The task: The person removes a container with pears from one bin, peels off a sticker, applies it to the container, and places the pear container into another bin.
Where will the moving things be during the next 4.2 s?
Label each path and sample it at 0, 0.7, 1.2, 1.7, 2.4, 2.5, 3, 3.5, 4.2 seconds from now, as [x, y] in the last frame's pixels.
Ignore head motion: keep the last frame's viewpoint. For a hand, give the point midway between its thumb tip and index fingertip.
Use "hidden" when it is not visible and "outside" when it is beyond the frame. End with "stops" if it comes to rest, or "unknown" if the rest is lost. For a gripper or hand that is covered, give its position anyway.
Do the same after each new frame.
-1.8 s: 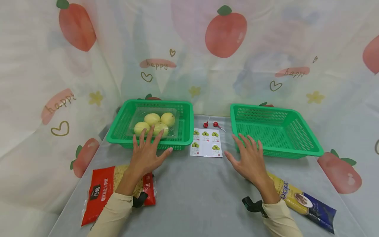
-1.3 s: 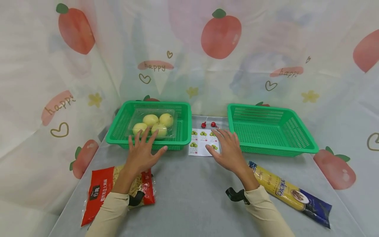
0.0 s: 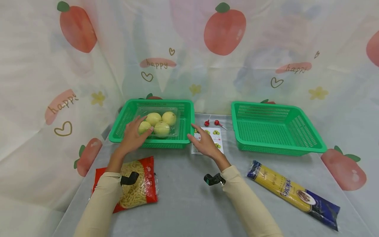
clear plastic container of pears: [156, 122] [156, 122] [156, 122] [159, 122] [161, 121] [161, 121] [159, 114] [165, 125] [194, 181]
left hand: [149, 123] [136, 112] [137, 115] [139, 114] [143, 113] [142, 113] [138, 107] [135, 120] [169, 171]
right hand: [191, 130] [191, 131] [190, 130] [191, 131] [191, 131] [191, 131] [204, 131] [216, 137] [218, 145]

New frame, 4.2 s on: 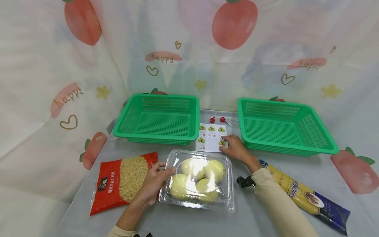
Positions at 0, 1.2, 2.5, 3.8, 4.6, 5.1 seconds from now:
white pear label sticker: [222, 145] [221, 144] [220, 134] [201, 168] stops
left hand: [172, 168] [178, 165] stops
right hand: [223, 142] [225, 141] [227, 128] [203, 159] [202, 161] [203, 169]

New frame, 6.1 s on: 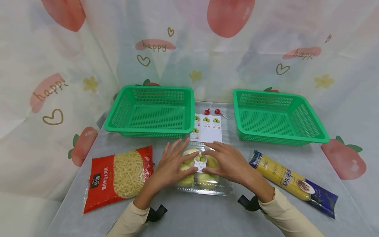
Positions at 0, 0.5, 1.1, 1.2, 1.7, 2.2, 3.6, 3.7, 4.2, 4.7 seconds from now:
clear plastic container of pears: [201, 169] [201, 169] [201, 169] [201, 169] [199, 169] [201, 169] [201, 170] [202, 169] [227, 157] hidden
white pear label sticker: [200, 163] [200, 164] [200, 164] [200, 163] [201, 163] [204, 164] [203, 164] [204, 163] [228, 153] hidden
left hand: [199, 162] [197, 162] [194, 153] [189, 149] [175, 154] [180, 154] [177, 156] [177, 156] [197, 143] unknown
right hand: [204, 165] [202, 164] [203, 161] [203, 158] [213, 148] [223, 149] [289, 134] stops

